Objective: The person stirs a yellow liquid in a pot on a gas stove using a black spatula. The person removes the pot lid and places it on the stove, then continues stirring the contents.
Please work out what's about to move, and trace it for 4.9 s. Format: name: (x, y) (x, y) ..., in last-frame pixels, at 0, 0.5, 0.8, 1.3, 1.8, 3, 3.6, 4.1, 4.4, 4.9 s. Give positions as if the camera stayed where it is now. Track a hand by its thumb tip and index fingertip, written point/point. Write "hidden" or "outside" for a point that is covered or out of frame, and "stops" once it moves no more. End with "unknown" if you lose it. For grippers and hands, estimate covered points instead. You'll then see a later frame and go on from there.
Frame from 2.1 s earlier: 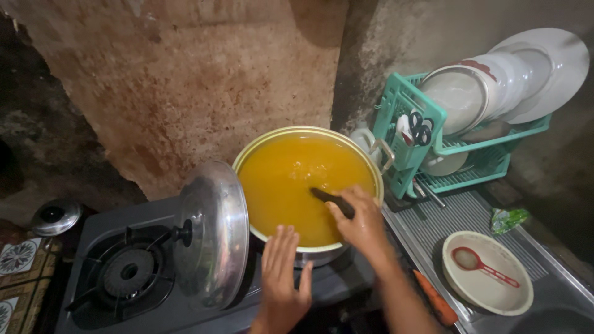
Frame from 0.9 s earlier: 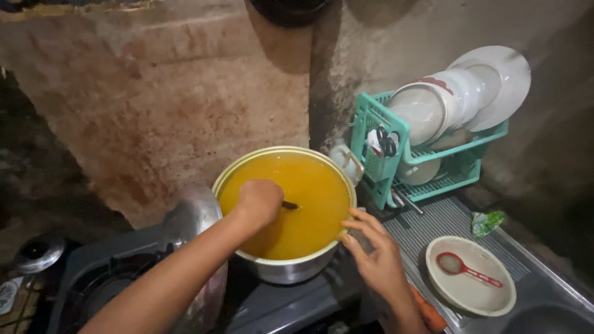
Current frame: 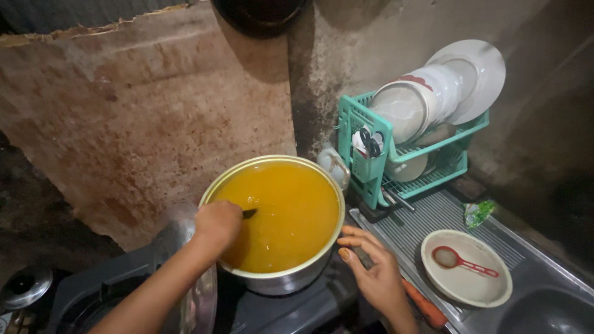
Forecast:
black spatula: (247, 214) (256, 221) (272, 228) (272, 233) (255, 222) (270, 238) (272, 239) (256, 228) (235, 232) (226, 242)
left hand: (232, 216)/(230, 220) (252, 224)/(243, 226) (270, 232)/(260, 236) (268, 234)/(257, 240) (250, 225)/(240, 228) (265, 244)/(258, 246) (266, 244)/(259, 246) (249, 236)/(242, 237) (227, 237)/(220, 237) (216, 249)/(208, 250)
right hand: (342, 253)/(342, 243) (339, 255)/(339, 243) (337, 254)/(335, 243) (339, 254)/(337, 243) (348, 256)/(346, 246) (332, 258)/(332, 248) (331, 256)/(330, 246) (342, 259)/(341, 248) (336, 260)/(333, 249) (325, 261)/(323, 250)

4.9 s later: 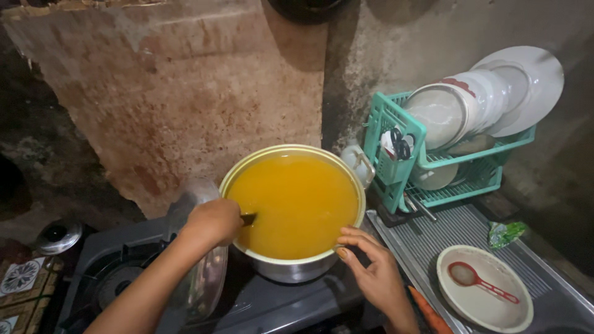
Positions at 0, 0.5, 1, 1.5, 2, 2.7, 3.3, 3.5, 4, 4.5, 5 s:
black spatula: (247, 219) (273, 230) (279, 242) (247, 240) (247, 214) (286, 216) (293, 229) (290, 225) (274, 210) (242, 214) (256, 223)
left hand: (237, 225)/(230, 224) (269, 234)/(263, 232) (272, 241)/(269, 242) (234, 233)/(225, 234) (237, 219)/(234, 219) (282, 222)/(272, 223) (287, 230)/(279, 232) (285, 227)/(275, 229) (263, 220)/(261, 220) (230, 222)/(228, 224) (246, 234)/(248, 228)

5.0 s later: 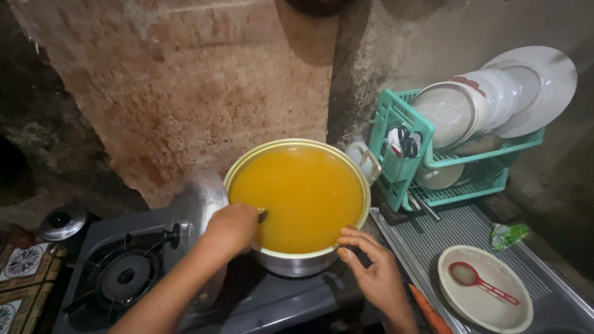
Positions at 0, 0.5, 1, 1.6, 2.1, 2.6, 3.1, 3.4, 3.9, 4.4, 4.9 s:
black spatula: (262, 216) (297, 228) (297, 223) (269, 203) (261, 206) (294, 220) (328, 245) (353, 231) (326, 239) (306, 248) (315, 231)
left hand: (252, 227)/(254, 221) (293, 235)/(283, 237) (289, 231)/(282, 231) (254, 218)/(253, 217) (249, 224)/(249, 217) (282, 242)/(285, 224) (336, 261)/(324, 222) (293, 267)/(285, 244) (264, 262)/(251, 237) (277, 267)/(262, 240) (276, 266)/(261, 238)
right hand: (341, 253)/(340, 242) (344, 253)/(343, 241) (347, 251)/(347, 239) (348, 250)/(349, 238) (338, 250)/(339, 238) (324, 255)/(329, 239) (322, 254)/(325, 231) (345, 233)/(353, 221) (328, 234)/(330, 229) (305, 248)/(307, 240) (310, 235)/(315, 224)

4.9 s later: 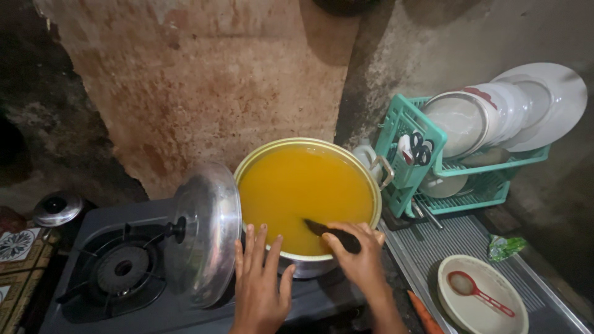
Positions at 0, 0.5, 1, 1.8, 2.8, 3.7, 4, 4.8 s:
black spatula: (329, 234) (355, 221) (346, 213) (321, 239) (354, 227) (362, 236) (347, 242) (317, 224)
left hand: (291, 267)/(277, 238) (291, 271)/(276, 239) (288, 274)/(272, 242) (291, 278)/(277, 246) (294, 280)/(281, 246) (287, 285)/(273, 252) stops
right hand: (325, 238)/(330, 226) (351, 225)/(356, 216) (341, 212)/(347, 208) (320, 245)/(323, 233) (355, 232)/(360, 222) (355, 238)/(364, 228) (347, 242)/(354, 234) (314, 229)/(319, 218)

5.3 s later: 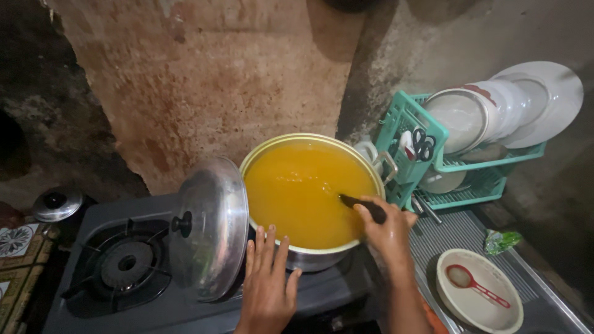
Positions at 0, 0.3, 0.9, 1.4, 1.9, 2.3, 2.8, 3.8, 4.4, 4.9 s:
black spatula: (359, 206) (376, 215) (346, 232) (321, 233) (341, 208) (357, 199) (333, 199) (331, 229) (368, 210) (376, 218)
right hand: (357, 208)/(362, 199) (370, 214)/(377, 209) (343, 235)/(347, 225) (321, 237)/(325, 226) (340, 209)/(346, 201) (353, 199)/(359, 193) (327, 200)/(332, 192) (334, 230)/(336, 222) (368, 212)/(372, 205) (370, 221)/(375, 211)

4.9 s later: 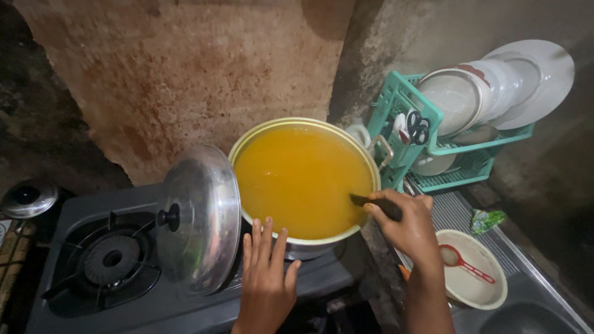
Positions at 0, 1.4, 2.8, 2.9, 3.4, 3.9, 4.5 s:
black spatula: (373, 205) (330, 189) (339, 219) (331, 219) (339, 193) (372, 196) (333, 218)
left hand: (297, 261)/(282, 230) (279, 265)/(263, 232) (296, 262)/(281, 230) (295, 262)/(281, 231) (292, 263)/(277, 230) (296, 262)/(282, 230) (298, 267)/(284, 234)
right hand: (367, 208)/(372, 198) (331, 189)/(335, 184) (343, 217)/(342, 211) (333, 217)/(332, 211) (339, 195)/(344, 185) (370, 198)/(377, 189) (329, 225)/(333, 213)

